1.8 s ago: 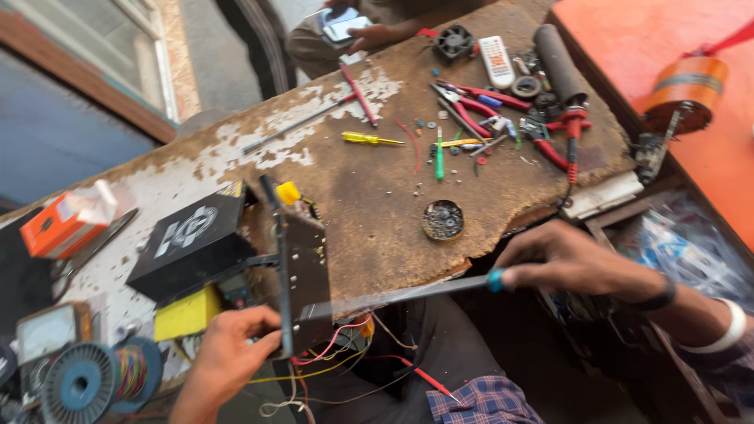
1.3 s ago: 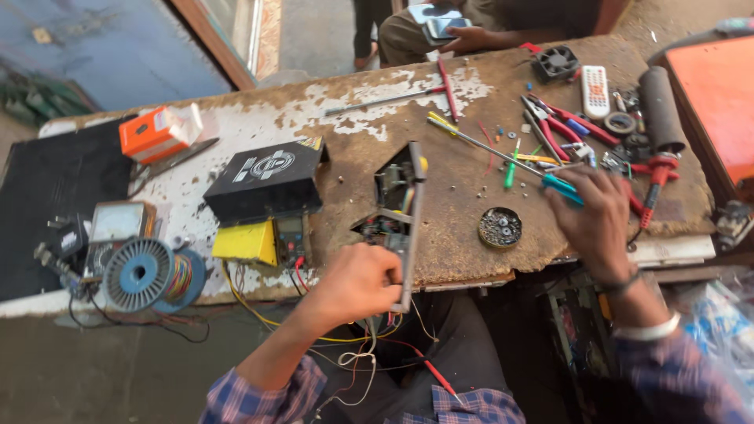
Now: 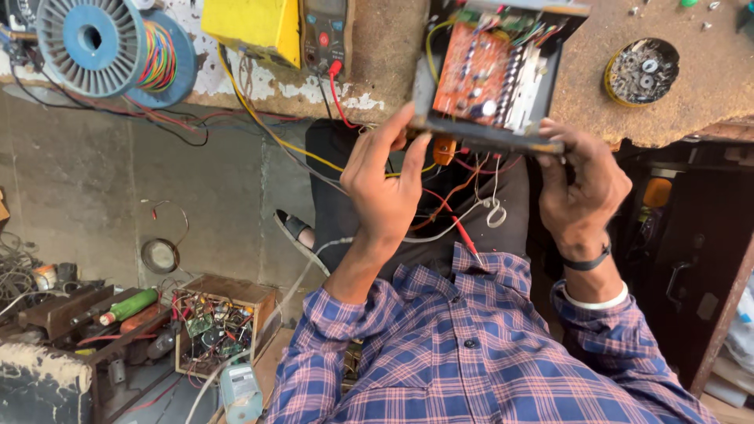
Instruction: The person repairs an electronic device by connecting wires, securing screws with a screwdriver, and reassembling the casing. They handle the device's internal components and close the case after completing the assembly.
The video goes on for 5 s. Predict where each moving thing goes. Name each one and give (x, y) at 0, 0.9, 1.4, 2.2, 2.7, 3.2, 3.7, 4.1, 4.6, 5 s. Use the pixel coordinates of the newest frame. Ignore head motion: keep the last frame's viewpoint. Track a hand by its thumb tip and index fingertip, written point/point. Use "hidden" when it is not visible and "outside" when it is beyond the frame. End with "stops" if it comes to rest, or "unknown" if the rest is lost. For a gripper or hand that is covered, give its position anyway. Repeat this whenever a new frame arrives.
media player chassis with circuit board: (489, 65) (495, 62) outside stops
black metal cover with white logo: outside outside hidden hidden hidden outside (518, 93) (491, 76) (483, 64) (481, 64)
left hand: (423, 139)/(404, 111) (444, 151)/(417, 92) (382, 171)/(372, 150) (392, 163)/(376, 141) unknown
right hand: (540, 142)/(557, 135) (501, 169)/(530, 95) (608, 90)/(593, 64) (586, 103)/(583, 96) (580, 81)/(575, 80) (620, 69)/(614, 53) (635, 139)/(621, 58) (576, 121)/(574, 66) (561, 111)/(576, 56) (557, 103)/(583, 48)

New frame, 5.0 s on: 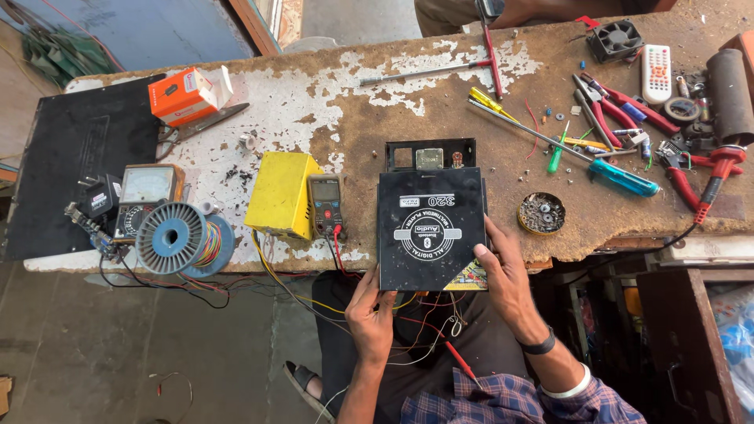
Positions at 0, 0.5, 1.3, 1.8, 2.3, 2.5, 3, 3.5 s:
media player chassis with circuit board: (430, 157) (430, 157) (430, 157) (431, 155) (413, 157) (415, 154) (411, 153) (399, 157)
left hand: (396, 285)/(383, 262) (395, 283)/(382, 260) (390, 277)/(379, 252) (419, 259)/(398, 205) (481, 177)/(466, 167) (477, 168)/(469, 160) (516, 197)/(470, 180) (509, 207)/(461, 175)
right hand: (480, 247)/(485, 215) (480, 251)/(485, 218) (462, 288)/(482, 220) (464, 284)/(482, 221) (463, 286)/(484, 223) (464, 281)/(486, 223) (463, 274)/(485, 221) (465, 271)/(486, 223)

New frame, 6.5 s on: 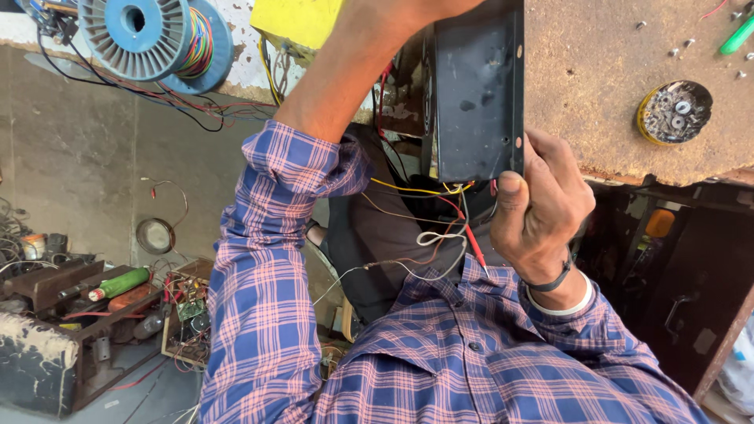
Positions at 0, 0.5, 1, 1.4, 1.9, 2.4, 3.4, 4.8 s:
black metal cover with white logo: (477, 94) (478, 93) (479, 124) (475, 143) (524, 132) (518, 125) (500, 124) (512, 112)
right hand: (508, 170)/(510, 126) (523, 175)/(522, 131) (530, 166)/(527, 125) (526, 167)/(518, 130) (727, 58)/(719, 53) (689, 54)/(692, 50) (594, 131)/(602, 113) (574, 172)/(606, 123)

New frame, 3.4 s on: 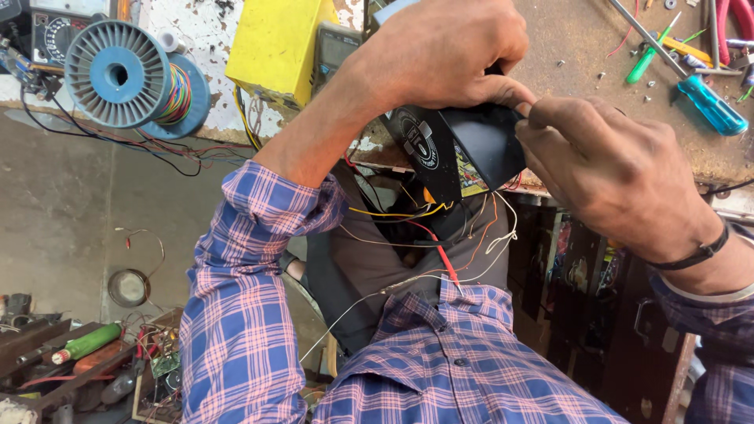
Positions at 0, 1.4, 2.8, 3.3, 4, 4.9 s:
black metal cover with white logo: (454, 147) (460, 136) (480, 136) (476, 138) (479, 124) (467, 127)
long screwdriver with teal handle: (672, 65) (672, 65) outside outside outside outside
small silver screw: hidden hidden (554, 125) (554, 125) (554, 125) (539, 113)
left hand: (523, 107)/(481, 68) (528, 100)/(481, 58) (538, 106)/(488, 59) (531, 110)/(483, 66) (539, 90)/(488, 47) (534, 90)/(482, 50)
right hand: (528, 146)/(532, 131) (519, 182)/(537, 138) outside outside outside outside

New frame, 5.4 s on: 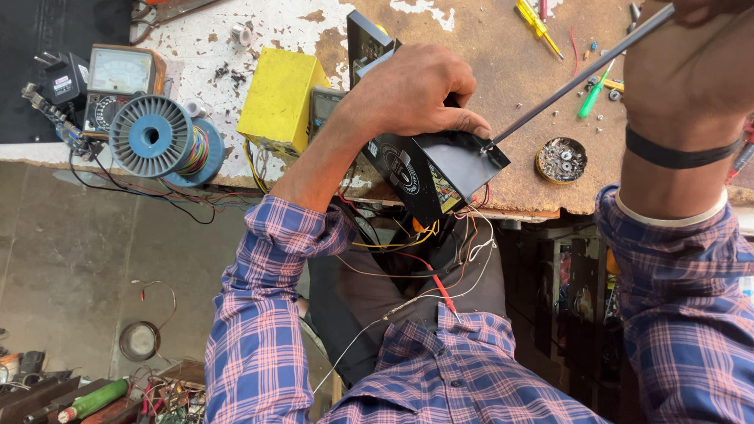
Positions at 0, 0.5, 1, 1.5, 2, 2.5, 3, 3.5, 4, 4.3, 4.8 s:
media player chassis with circuit board: (370, 47) (374, 48) (374, 40) (371, 44) (371, 45) (374, 46) (380, 41) (389, 37) hidden hidden hidden
black metal cover with white logo: (434, 165) (434, 167) (433, 161) (433, 162) (435, 162) (438, 164) (439, 161) (445, 161) (411, 149) stops
long screwdriver with teal handle: (624, 45) (724, 0) hidden hidden hidden hidden (638, 99) (530, 67) stops
small silver screw: (485, 150) (489, 153) (499, 151) (484, 151) (486, 146) (484, 151) (484, 151) (484, 151) (453, 180) (462, 173) hidden
small silver screw: hidden hidden hidden hidden hidden hidden (562, 109) (563, 113) (557, 102) (511, 88) hidden
left hand: (484, 134)/(441, 107) (487, 134)/(446, 106) (489, 129)/(444, 104) (484, 133)/(442, 105) (486, 132)/(443, 105) (485, 132)/(441, 103) (486, 135)/(447, 101) (488, 133)/(450, 99) (400, 24)/(403, 61) (411, 25)/(408, 54) outside/(424, 57)
right hand: outside outside outside outside/(626, 13) (625, 32)/(616, 27) (645, 63)/(637, 57) (597, 117)/(604, 119) (576, 118)/(573, 111) (562, 103)/(560, 99) (521, 84)/(518, 75) (449, 124)/(449, 116)

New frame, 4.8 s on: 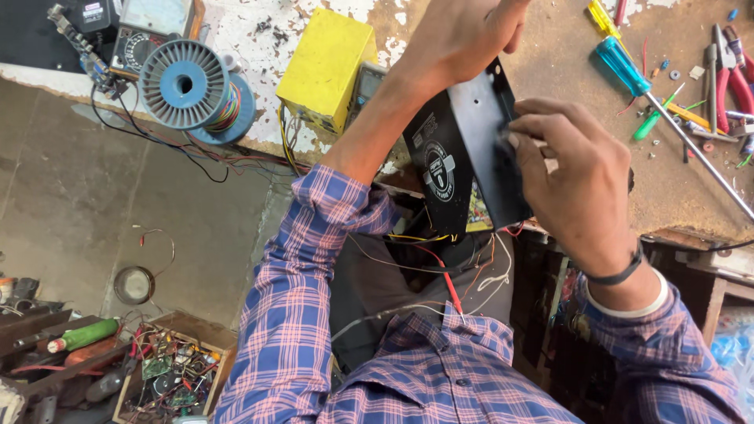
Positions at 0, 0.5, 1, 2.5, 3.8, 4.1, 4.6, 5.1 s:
media player chassis with circuit board: hidden hidden (444, 92) (480, 89) (497, 90) stops
black metal cover with white logo: (468, 153) (471, 152) (495, 161) (506, 165) (516, 162) stops
left hand: outside/(496, 51) outside/(490, 34) (448, 40)/(445, 39) (516, 55)/(526, 51) (529, 63)/(509, 87) (518, 72)/(529, 74) stops
right hand: (518, 135)/(521, 126) (525, 144)/(531, 133) (560, 127)/(559, 120) (538, 154)/(542, 143) stops

